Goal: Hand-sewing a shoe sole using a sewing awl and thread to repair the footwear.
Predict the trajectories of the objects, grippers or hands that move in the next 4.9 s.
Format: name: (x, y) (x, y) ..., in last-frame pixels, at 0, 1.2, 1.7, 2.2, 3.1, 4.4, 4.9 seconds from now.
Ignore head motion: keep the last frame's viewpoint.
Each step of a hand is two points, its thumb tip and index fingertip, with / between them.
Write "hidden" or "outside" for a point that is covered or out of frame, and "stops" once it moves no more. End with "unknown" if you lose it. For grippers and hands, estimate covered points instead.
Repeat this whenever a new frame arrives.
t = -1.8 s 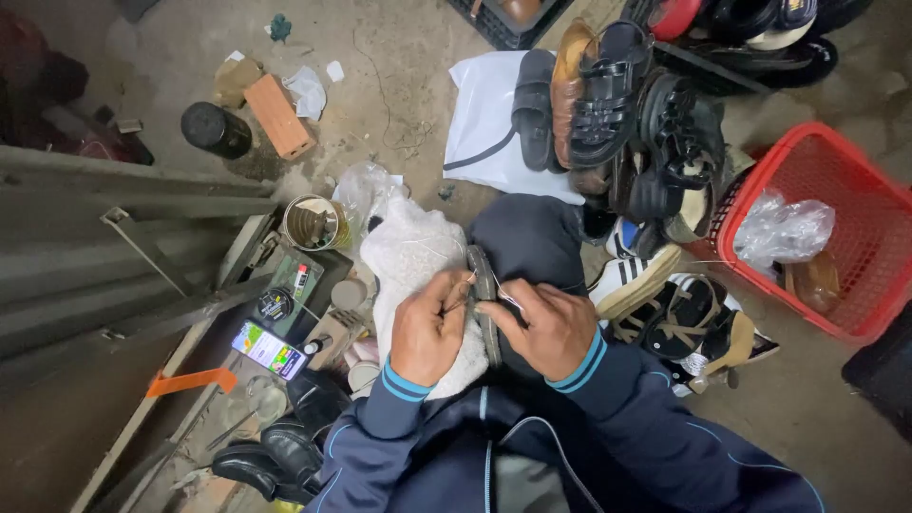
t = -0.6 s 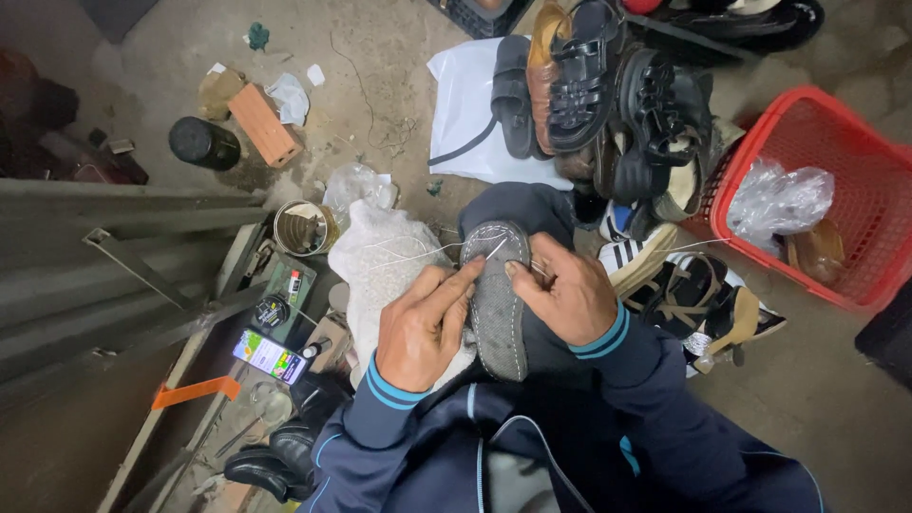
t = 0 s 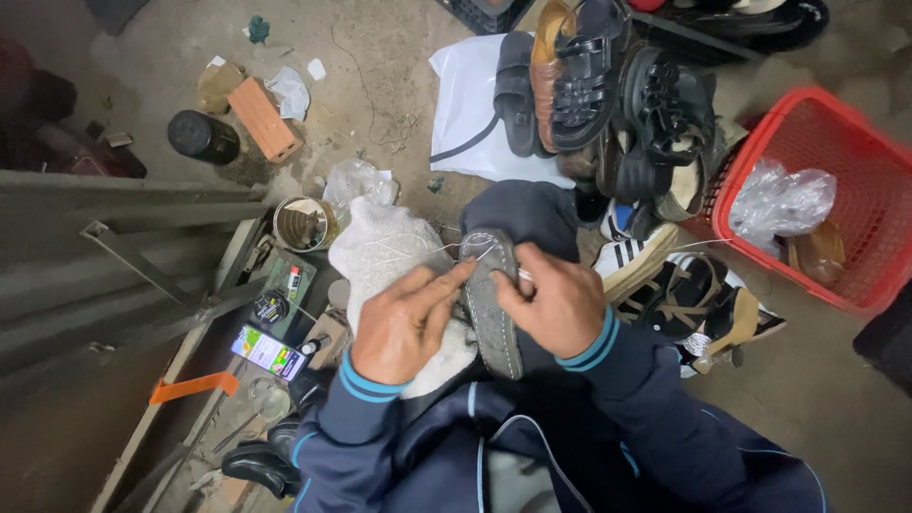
gray stitched shoe sole: (493, 302) (478, 327) (474, 321) (474, 326) (475, 324) stops
sewing awl: (472, 264) (436, 272) (438, 268) (440, 272) (404, 298) (432, 281) (403, 287)
white thread: (420, 252) (519, 249) (474, 266) (472, 260) (484, 277) (446, 263) (433, 270)
left hand: (451, 295)/(475, 269) (422, 287)/(443, 273) (441, 271)/(447, 273) (450, 273)/(441, 282) (434, 292)/(418, 293) (429, 281)/(417, 300) (408, 300)/(410, 299)
right hand: (496, 275)/(525, 287) (588, 222)/(595, 222) (497, 289)/(490, 288) (489, 269)/(469, 233) (547, 306)/(544, 307) (475, 277)/(483, 249) (477, 286)/(488, 256)

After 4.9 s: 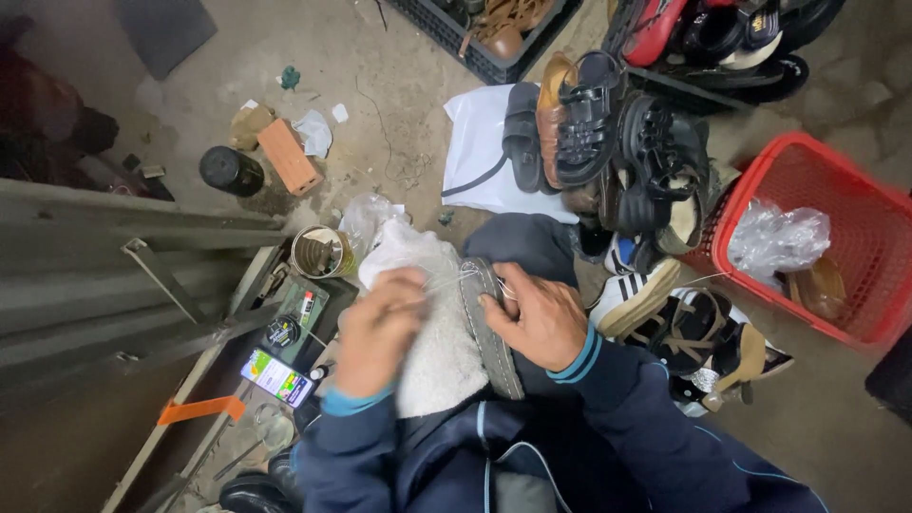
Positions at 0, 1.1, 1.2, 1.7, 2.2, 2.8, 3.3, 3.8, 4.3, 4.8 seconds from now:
gray stitched shoe sole: (490, 328) (486, 320) (487, 324) (488, 317) (547, 333) (549, 323) (547, 325) (501, 307) (488, 324) (488, 339)
sewing awl: (420, 296) (447, 278) (449, 283) (453, 288) (497, 285) (506, 270) (505, 270) (462, 273) (458, 272) (446, 268)
white thread: (447, 282) (502, 278) (504, 289) (466, 271) (451, 267) (455, 261) (454, 261) (443, 265) (478, 268) (474, 265)
left hand: (424, 308)/(426, 307) (439, 298)/(455, 278) (437, 309)/(459, 280) (452, 306)/(448, 260) (472, 327)/(490, 287) (484, 296)/(506, 275) (482, 295)/(506, 275) (432, 297)/(462, 277) (437, 289)/(461, 277) (440, 277)/(452, 270)
right hand: (487, 299)/(498, 272) (491, 307)/(493, 268) (488, 312)/(494, 277) (484, 314)/(501, 287) (536, 306)/(539, 282) (536, 296)/(539, 274) (529, 297)/(534, 275) (492, 301)/(499, 272) (466, 316)/(482, 281) (483, 272)/(486, 269)

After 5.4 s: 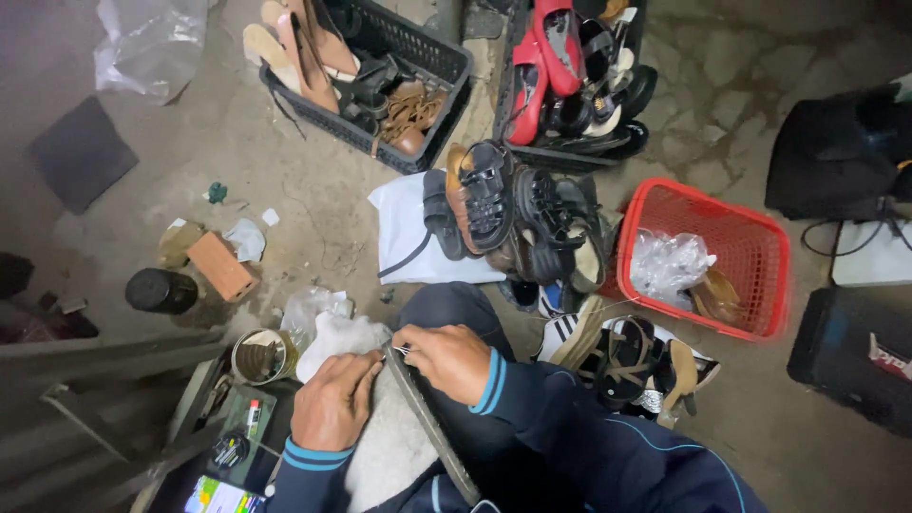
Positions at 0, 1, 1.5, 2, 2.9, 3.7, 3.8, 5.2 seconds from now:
gray stitched shoe sole: (430, 423) (426, 430) (435, 431) (446, 417) (443, 414) (439, 408) (439, 408) (483, 397)
sewing awl: (380, 356) (351, 400) (378, 387) (389, 385) (259, 457) (393, 360) (384, 364) (428, 354)
white thread: (400, 349) (405, 365) (412, 354) (399, 365) (307, 405) (437, 348) (446, 347) (402, 357)
left hand: (373, 371)/(377, 359) (364, 399)/(353, 432) (384, 387)/(389, 382) (386, 383)/(379, 414) (228, 467)/(245, 466) (389, 362)/(394, 360) (384, 370)/(390, 374) (417, 384)/(433, 358)
right hand: (410, 355)/(401, 345) (430, 377)/(421, 384) (410, 396)/(423, 366) (432, 377)/(440, 367) (422, 370)/(439, 362) (485, 331)/(487, 353) (499, 327)/(501, 350) (476, 372)/(469, 354)

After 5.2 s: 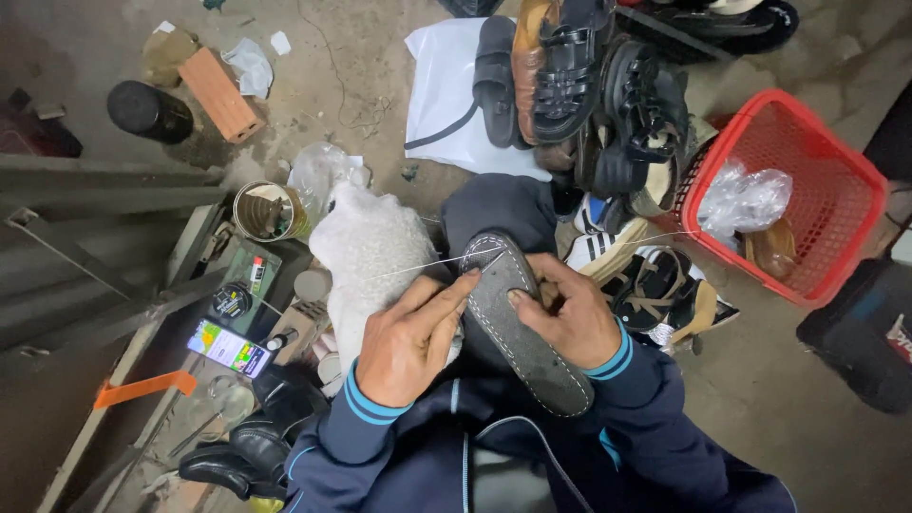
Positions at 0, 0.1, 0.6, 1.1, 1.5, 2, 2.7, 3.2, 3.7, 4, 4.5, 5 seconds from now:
gray stitched shoe sole: (523, 326) (524, 328) (510, 322) (480, 319) (465, 350) (462, 352) (470, 342) (470, 342) (477, 330) (478, 333) (490, 342) (483, 337)
sewing awl: (477, 271) (478, 272) (459, 282) (440, 279) (414, 280) (418, 277) (356, 318) (372, 307) (428, 300) (428, 301) (448, 279) (196, 391)
white thread: (435, 262) (435, 263) (431, 265) (479, 266) (472, 256) (450, 263) (411, 286) (462, 280) (441, 282) (443, 285) (466, 285) (312, 306)
left hand: (459, 302)/(482, 277) (460, 301)/(483, 278) (431, 309)/(462, 286) (422, 296)/(447, 288) (406, 287)/(418, 279) (419, 278)/(421, 284) (385, 313)/(346, 338) (379, 304)/(375, 332) (435, 314)/(422, 324) (439, 311)/(416, 344) (457, 270)/(462, 272) (155, 371)/(166, 365)
right hand: (517, 297)/(512, 275) (514, 298)/(515, 274) (497, 306)/(503, 268) (466, 315)/(479, 278) (486, 255)/(488, 223) (476, 271)/(455, 262) (477, 280)/(468, 250) (522, 330)/(511, 340) (466, 311)/(471, 254) (469, 307)/(476, 269) (484, 307)/(499, 279) (469, 306)/(491, 281)

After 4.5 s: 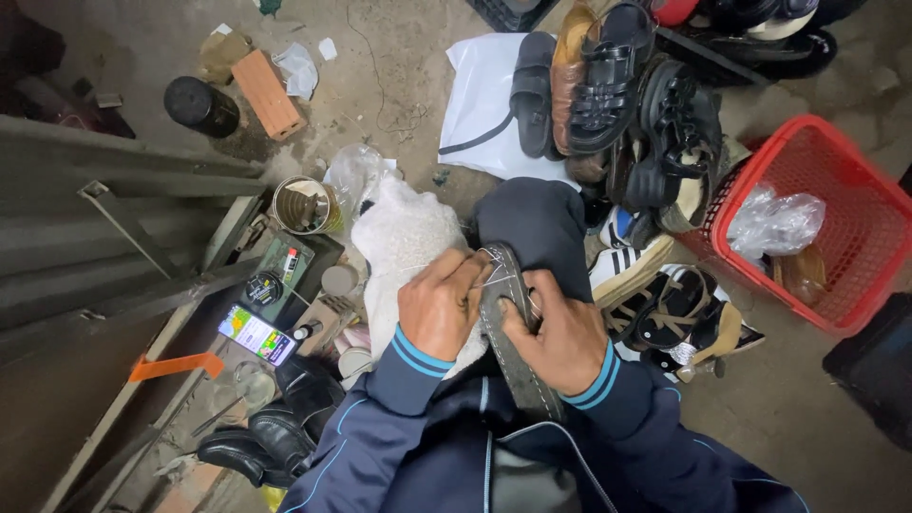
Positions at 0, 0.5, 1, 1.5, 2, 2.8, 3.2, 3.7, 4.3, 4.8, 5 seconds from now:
gray stitched shoe sole: (514, 338) (508, 332) (500, 326) (507, 331) (499, 325) (544, 323) (540, 323) (497, 310) (474, 345) (480, 351) (482, 354)
sewing awl: (477, 274) (233, 362) (357, 281) (466, 290) (463, 288) (511, 268) (508, 269) (469, 277) (456, 265) (455, 274) (458, 275)
white thread: (494, 281) (344, 292) (515, 265) (493, 310) (475, 292) (468, 262) (466, 263) (476, 270) (522, 264) (487, 269) (493, 269)
left hand: (486, 265)/(491, 268) (198, 339)/(208, 335) (375, 278)/(371, 252) (464, 291)/(480, 273) (475, 301)/(470, 258) (491, 295)/(514, 274) (482, 296)/(510, 277) (436, 293)/(472, 280) (436, 278)/(457, 270) (458, 275)/(455, 281) (461, 276)/(454, 284)
right hand: (508, 304)/(525, 279) (494, 303)/(516, 280) (628, 262)/(609, 260) (517, 313)/(522, 291) (484, 327)/(507, 289) (542, 308)/(539, 287) (538, 312)/(542, 285) (498, 322)/(505, 279) (597, 253)/(615, 241) (522, 306)/(509, 304) (516, 270)/(499, 262)

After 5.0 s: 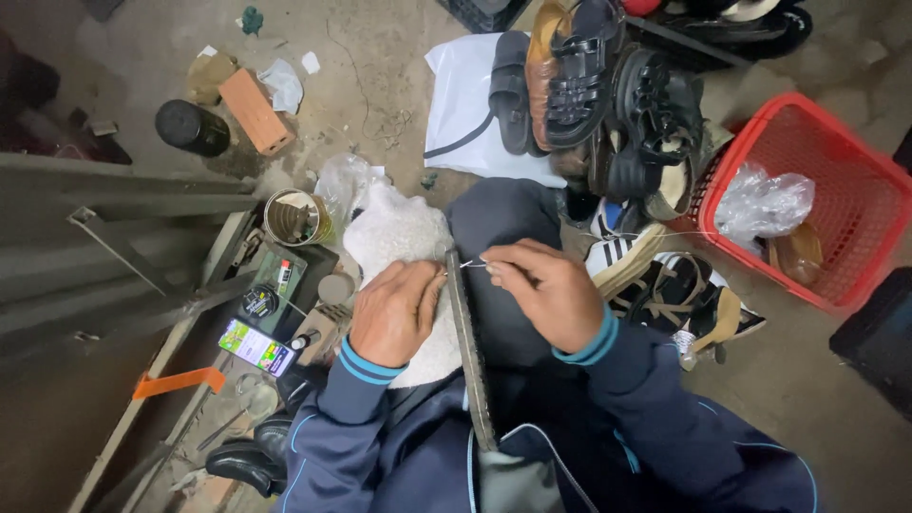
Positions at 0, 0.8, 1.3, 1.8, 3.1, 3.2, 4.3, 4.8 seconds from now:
gray stitched shoe sole: (470, 349) (470, 343) (470, 343) (486, 342) (474, 306) (474, 306) (474, 306) (499, 310)
sewing awl: (442, 272) (396, 303) (399, 305) (437, 286) hidden hidden hidden hidden
white thread: (476, 264) (445, 275) (493, 279) (452, 271) (494, 273) (516, 261) (495, 281) (485, 289)
left hand: (444, 272)/(439, 281) (424, 306)/(383, 315) (400, 315)/(390, 329) (438, 310)/(440, 301) unknown
right hand: (498, 264)/(481, 256) (491, 267)/(486, 238) (525, 318)/(518, 286) (478, 335)/(486, 262) (530, 297)/(523, 301) (597, 255)/(576, 266) unknown

